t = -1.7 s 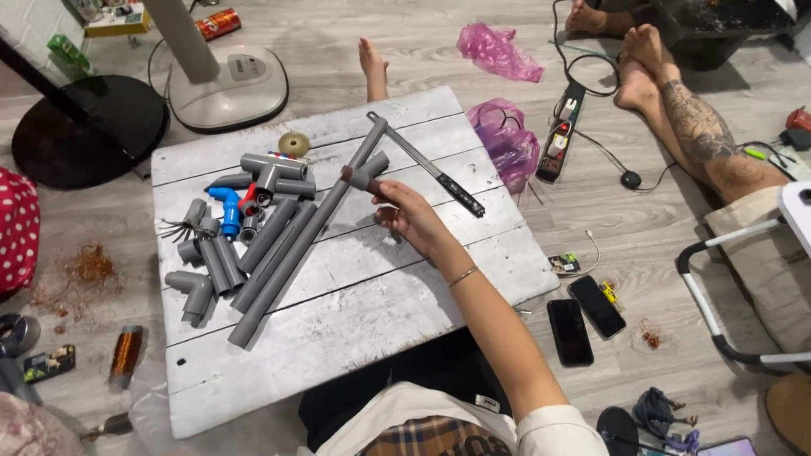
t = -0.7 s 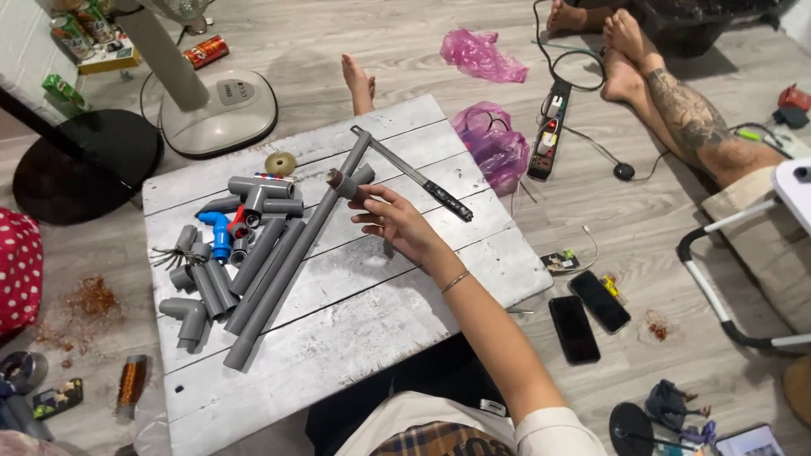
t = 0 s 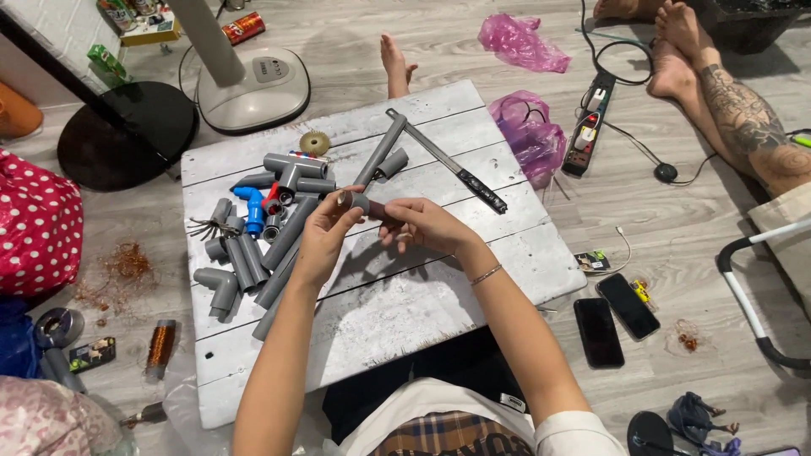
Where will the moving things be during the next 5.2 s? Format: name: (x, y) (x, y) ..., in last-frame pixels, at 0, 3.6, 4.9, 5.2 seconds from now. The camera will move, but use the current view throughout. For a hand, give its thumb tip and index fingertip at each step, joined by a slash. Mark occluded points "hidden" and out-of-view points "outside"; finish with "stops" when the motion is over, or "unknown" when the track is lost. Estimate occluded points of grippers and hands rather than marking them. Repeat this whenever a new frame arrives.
rolled brown sandpaper: (374, 209) (430, 177) (373, 204) (370, 203)
small gray PVC ring: (359, 203) (427, 175) (357, 204) (364, 206)
left hand: (360, 210)/(360, 191) outside/(450, 454) (365, 213)/(353, 194) (367, 217)/(359, 195)
right hand: (390, 207)/(377, 215) (440, 161)/(413, 155) (393, 213)/(382, 184) (399, 200)/(386, 195)

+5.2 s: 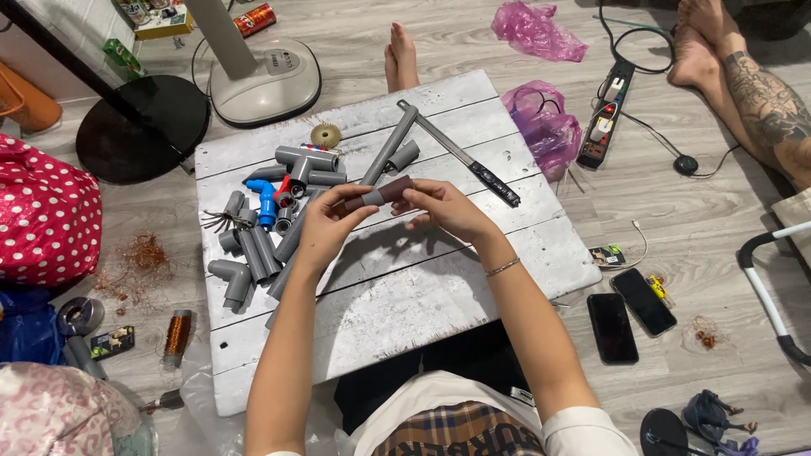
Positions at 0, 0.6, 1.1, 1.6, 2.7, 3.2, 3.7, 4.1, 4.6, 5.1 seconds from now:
left hand: (375, 209)/(368, 188) (369, 207)/(364, 187) (372, 214)/(371, 193) (371, 216)/(367, 193) (368, 213)/(359, 187) (371, 213)/(362, 185) (378, 212)/(371, 191) (382, 223)/(379, 199) (382, 199)/(366, 187) (369, 195)/(360, 173)
right hand: (408, 192)/(395, 187) (405, 201)/(391, 172) (407, 189)/(394, 186) (404, 194)/(393, 191) (405, 193)/(393, 183) (408, 187)/(399, 179) (403, 205)/(397, 182) (400, 204)/(394, 192) (382, 217)/(384, 188) (382, 211)/(380, 199)

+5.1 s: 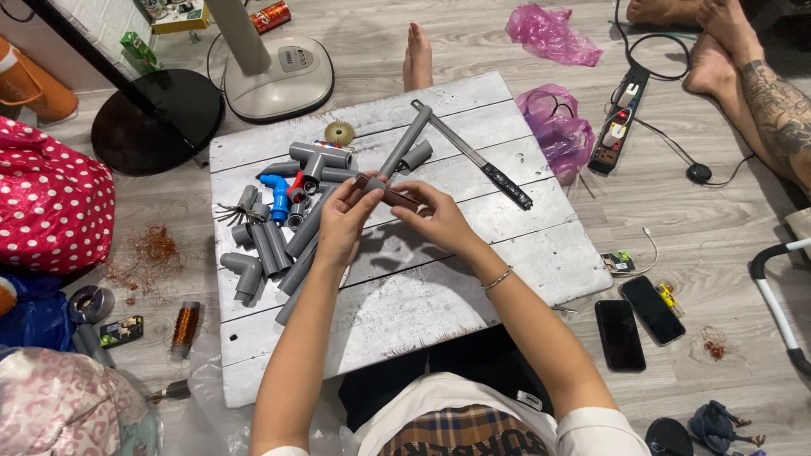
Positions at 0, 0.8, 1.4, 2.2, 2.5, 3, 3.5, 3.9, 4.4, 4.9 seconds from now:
small gray PVC ring: (375, 187) (379, 192) (378, 196) (367, 193) (368, 195) (370, 194) (369, 195) (374, 195) (368, 196) (357, 184)
left hand: (383, 192)/(374, 171) (386, 197)/(373, 176) (387, 202)/(379, 185) (374, 196)/(366, 178) (376, 198)/(364, 176) (380, 201)/(370, 178) (375, 203)/(368, 180) (380, 203)/(372, 179) (376, 207)/(368, 183) (356, 186)/(347, 168)
right hand: (395, 208)/(394, 197) (396, 213)/(401, 187) (403, 207)/(402, 181) (402, 201)/(403, 203) (397, 213)/(403, 192) (400, 205)/(402, 205) (405, 197)/(399, 201) (401, 204)/(398, 204) (406, 194)/(400, 215) (393, 216)/(398, 200)

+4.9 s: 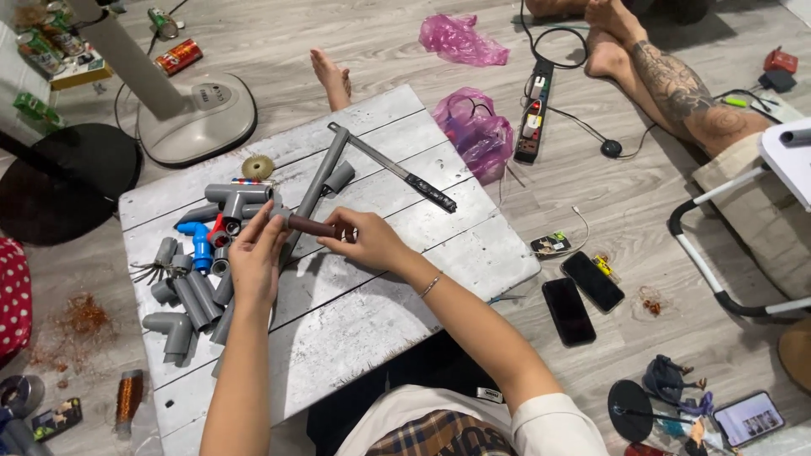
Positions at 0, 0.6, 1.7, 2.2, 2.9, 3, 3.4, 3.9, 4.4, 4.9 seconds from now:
rolled brown sandpaper: (312, 227) (298, 225) (296, 232) (297, 233) (300, 234) (301, 229) (288, 233) (277, 239) (284, 232) (289, 236)
small gray PVC ring: (280, 217) (272, 216) (272, 220) (273, 225) (277, 223) (278, 219) (275, 226) (248, 230) (260, 226) (272, 226)
left hand: (279, 219)/(268, 202) (263, 217)/(263, 203) (272, 218)/(264, 206) (266, 230)/(257, 209) (269, 227)/(261, 207) (267, 227)/(260, 205) (271, 233)/(258, 209) (250, 231)/(243, 219) (262, 228)/(253, 211) (271, 229)/(261, 211)
right hand: (322, 243)/(325, 226) (319, 241)/(317, 219) (315, 252)/(318, 230) (319, 249)/(324, 231) (320, 247)/(321, 235) (320, 247)/(320, 229) (304, 242)/(306, 240) (288, 248)/(291, 238) (298, 237)/(295, 240) (300, 243)/(295, 247)

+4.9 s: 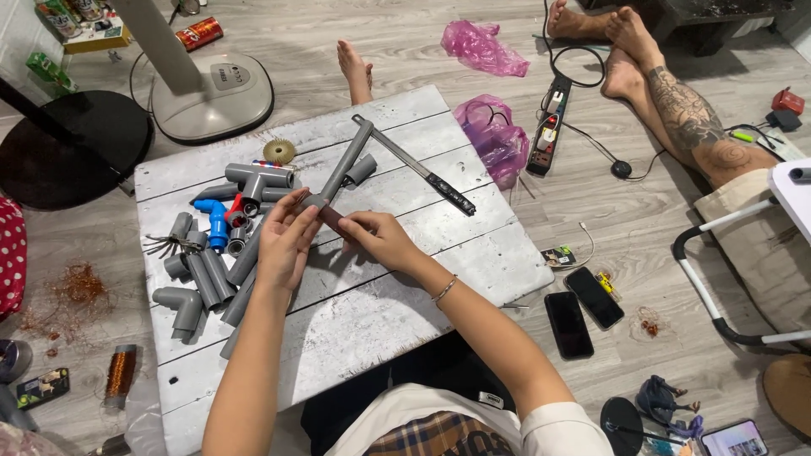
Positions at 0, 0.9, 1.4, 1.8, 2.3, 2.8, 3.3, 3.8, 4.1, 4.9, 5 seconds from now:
rolled brown sandpaper: (331, 217) (330, 214) (342, 211) (331, 212) (341, 214) (332, 215) (342, 226) (367, 189) (380, 170) (424, 155) (430, 154)
small gray PVC ring: (316, 205) (313, 205) (328, 208) (337, 213) (346, 215) (335, 214) (347, 226) (374, 190) (385, 172) (424, 154) (431, 152)
red and blue lighter: (271, 165) (271, 165) (271, 165) (271, 165) (271, 165) (271, 165) (271, 165) (271, 165) (287, 158) (343, 135) (345, 139)
left hand: (314, 207)/(305, 189) (310, 204)/(302, 188) (327, 209)/(316, 188) (335, 213)/(325, 197) (344, 219)/(333, 205) (337, 219)/(329, 205) (355, 228)/(345, 213) (328, 193)/(313, 177) (303, 169)/(256, 153) (348, 160)/(345, 95) (347, 165)/(347, 98)
right hand: (343, 225)/(335, 228) (345, 220)/(340, 217) (363, 201)/(357, 214) (354, 214)/(359, 223) (364, 201)/(363, 231) (358, 222)/(364, 196) (361, 230)/(367, 227) (388, 185)/(386, 198) (402, 169)/(398, 184) (435, 162)/(427, 176) (440, 161)/(433, 176)

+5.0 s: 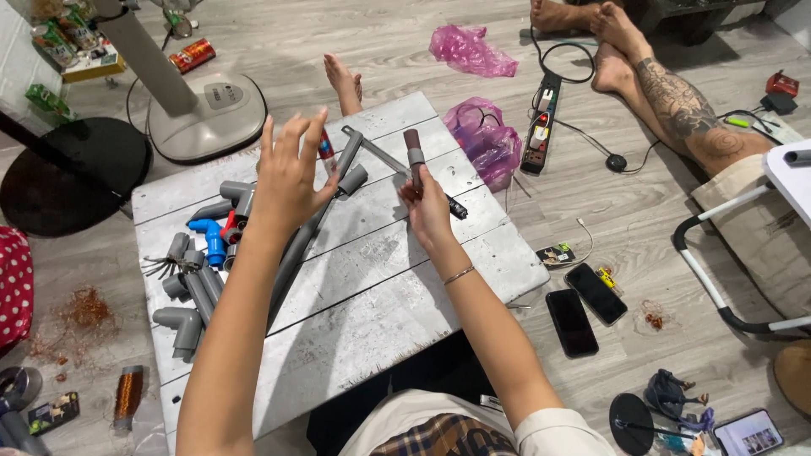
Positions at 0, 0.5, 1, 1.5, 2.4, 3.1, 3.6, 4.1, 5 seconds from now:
rolled brown sandpaper: (416, 160) (415, 161) (327, 203) (318, 227) (330, 231) (336, 236) (347, 201) (342, 218) (348, 204)
small gray PVC ring: (416, 157) (414, 158) (333, 206) (326, 228) (332, 231) (315, 230) (309, 213) (325, 225) (336, 220)
red and blue lighter: (327, 151) (342, 200) (335, 197) (335, 197) (335, 197) (335, 197) (335, 197) (335, 197) hidden
left hand: (332, 175)/(325, 111) (352, 220)/(344, 163) (315, 218)/(288, 192) (333, 230)/(320, 217) (344, 235)/(334, 225) (323, 240)/(311, 218) (308, 218)/(306, 204) (326, 227)/(326, 214) (334, 227)/(330, 211)
right hand: (425, 166)/(420, 181) (424, 166)/(420, 181) (342, 219)/(345, 204) (336, 235)/(334, 219) (342, 238)/(340, 228) (355, 228)/(359, 246) (364, 210)/(354, 210) (347, 229)/(343, 215) (350, 214)/(359, 211)

